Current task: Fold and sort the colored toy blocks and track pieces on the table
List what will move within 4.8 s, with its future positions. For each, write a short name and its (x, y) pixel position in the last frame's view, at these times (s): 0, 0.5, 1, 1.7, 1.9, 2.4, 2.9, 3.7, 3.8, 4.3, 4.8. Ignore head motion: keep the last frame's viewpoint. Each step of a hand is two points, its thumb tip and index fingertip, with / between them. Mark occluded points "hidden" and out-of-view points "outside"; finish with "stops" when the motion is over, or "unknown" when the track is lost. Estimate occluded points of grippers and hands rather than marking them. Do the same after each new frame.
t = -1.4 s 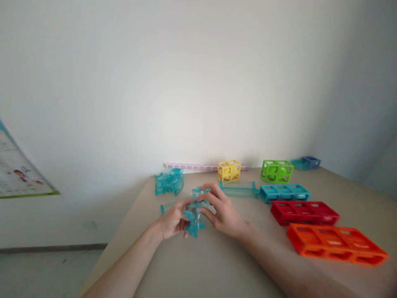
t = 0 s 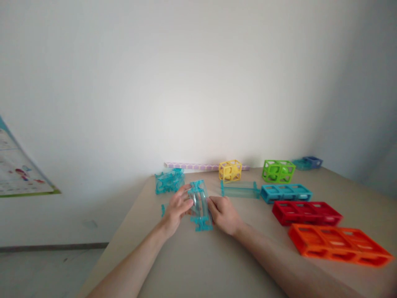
clear teal curved track half: (197, 206) (196, 213) (198, 213) (192, 198) (192, 199) (194, 190) (204, 191) (229, 208) (229, 208) (232, 204) (245, 205)
clear teal curved track half: (203, 204) (201, 209) (203, 209) (194, 193) (194, 193) (196, 186) (205, 187) (230, 205) (230, 204) (234, 200) (245, 201)
clear teal straight track half: (166, 209) (166, 209) (166, 209) (166, 209) (166, 209) (166, 209) (166, 209) (166, 209) (166, 209) (166, 209) (181, 205)
left hand: (193, 199)/(193, 185) (194, 195)/(191, 189) (196, 198)/(193, 192) (184, 186)/(179, 186) (184, 186)/(179, 186) (181, 185)/(180, 187) (191, 193)/(188, 192) (198, 199)/(197, 198) stops
right hand: (205, 199)/(211, 215) (203, 202)/(213, 217) (205, 201)/(216, 216) (205, 201)/(207, 209) (205, 201)/(208, 209) (211, 193)/(212, 200) (214, 197)/(209, 182) (225, 191)/(227, 190) (225, 190)/(227, 193) (207, 208)/(205, 202) (220, 205)/(220, 206)

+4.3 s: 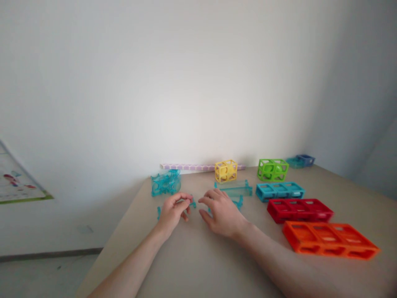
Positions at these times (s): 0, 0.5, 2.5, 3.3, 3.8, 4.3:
clear teal curved track half: (227, 204) (240, 205) stops
clear teal curved track half: (228, 200) (240, 201) stops
clear teal straight track half: (176, 209) (177, 207) (188, 203) (194, 190) stops
clear teal curved track half: hidden hidden (168, 180) (166, 185) (169, 187) (173, 191)
left hand: (192, 200)/(192, 200) (191, 200)/(192, 201) (165, 187)/(164, 191) (165, 196)/(165, 188) (163, 188)/(164, 189) (151, 186)/(154, 188)
right hand: (203, 208)/(201, 202) (216, 205)/(216, 206) (200, 207)/(197, 203) (203, 198)/(199, 191) stops

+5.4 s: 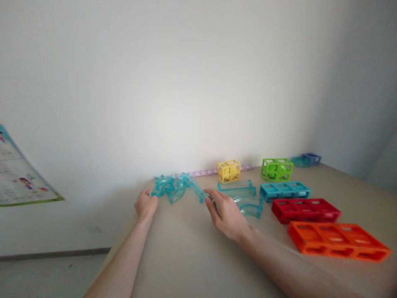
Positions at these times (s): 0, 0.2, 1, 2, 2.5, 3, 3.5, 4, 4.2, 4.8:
clear teal straight track half: (198, 190) (198, 189) (199, 189) (202, 188) (202, 192) (197, 211) (197, 214) (196, 216) (195, 216) (194, 211)
clear teal straight track half: (158, 188) (157, 188) (154, 188) (139, 175) (195, 193) (192, 213) (192, 212) (190, 214) (191, 215) (190, 210)
left hand: (153, 196)/(149, 190) (158, 193)/(156, 192) (153, 190)/(153, 196) (145, 190)/(140, 179) (199, 214)/(194, 183) (187, 207)/(190, 182) (190, 200)/(189, 190) (188, 198)/(189, 192) (187, 198)/(189, 192) (181, 198)/(183, 183)
right hand: (206, 199)/(202, 192) (206, 199)/(202, 192) (208, 199)/(203, 192) (209, 197)/(205, 187) (203, 202)/(199, 183) (199, 214)/(197, 193) (200, 209)/(203, 211) (198, 214)/(203, 217) (198, 214)/(203, 217) (199, 211)/(202, 216)

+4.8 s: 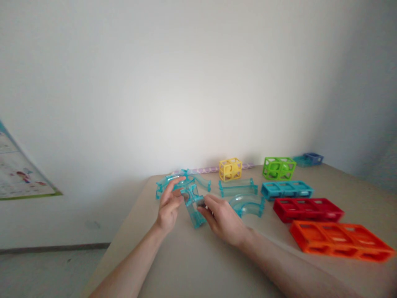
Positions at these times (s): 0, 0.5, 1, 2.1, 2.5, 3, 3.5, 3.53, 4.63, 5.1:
clear teal straight track half: (197, 209) (189, 239) (207, 242) (257, 233) stops
clear teal straight track half: (193, 208) (187, 230) (205, 232) (254, 222) stops
clear teal curved track half: (200, 181) (200, 181) (200, 181) (200, 181) (200, 181) (200, 181) (200, 181) (200, 181) (190, 191) (187, 201)
left hand: (183, 195)/(185, 180) (198, 209)/(203, 206) (200, 208)/(203, 208) (189, 195)/(191, 194) (180, 192)/(182, 183) (178, 191)/(178, 190) (171, 181)/(170, 188) (173, 182)/(171, 190) (181, 200)/(177, 201) (182, 205)/(176, 204)
right hand: (200, 208)/(204, 214) (193, 236)/(194, 235) (197, 249)/(197, 237) (217, 235)/(214, 231) (210, 224)/(205, 221) (192, 255)/(193, 255) (192, 251)/(187, 250) (193, 248)/(184, 243) (195, 241)/(179, 240) (203, 221)/(183, 212)

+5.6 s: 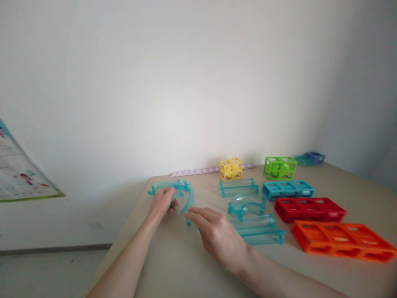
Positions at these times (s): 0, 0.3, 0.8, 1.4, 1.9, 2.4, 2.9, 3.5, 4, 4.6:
clear teal curved track half: (178, 190) (176, 186) (190, 211) (187, 207) (194, 202) (189, 195) (190, 197) (192, 198) (189, 205) (204, 198)
clear teal curved track half: (189, 203) (186, 207) (190, 198) (194, 197) (198, 194) (195, 191) (196, 193) (198, 195) (197, 205) (208, 196)
right hand: (203, 223)/(183, 216) (197, 218)/(187, 209) (213, 198)/(209, 206) (208, 204)/(208, 214) (213, 202)/(208, 199) (202, 214)/(203, 193) (204, 214)/(201, 202) (204, 223)/(197, 215) (203, 234)/(195, 229) (203, 215)/(201, 215)

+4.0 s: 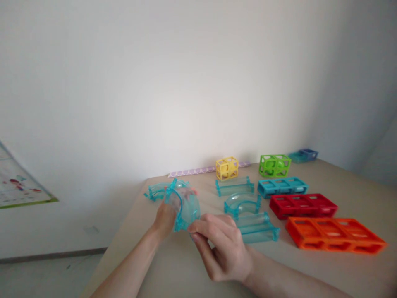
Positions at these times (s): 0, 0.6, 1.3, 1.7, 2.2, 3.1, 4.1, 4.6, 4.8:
clear teal curved track half: (182, 206) (199, 198) (199, 196) stops
clear teal curved track half: (190, 206) (204, 196) stops
clear teal S-shaped track piece: (158, 192) (158, 192) (158, 192) (158, 192) (158, 190) (142, 174) (171, 186) (164, 179) (172, 189)
right hand: (198, 235)/(190, 230) (199, 215)/(198, 215) (182, 254)/(189, 257) (181, 254)/(189, 257) (182, 256)/(189, 258) (184, 257)/(191, 258) (188, 221)/(190, 226) (190, 221)/(193, 230) (189, 227)/(193, 236)

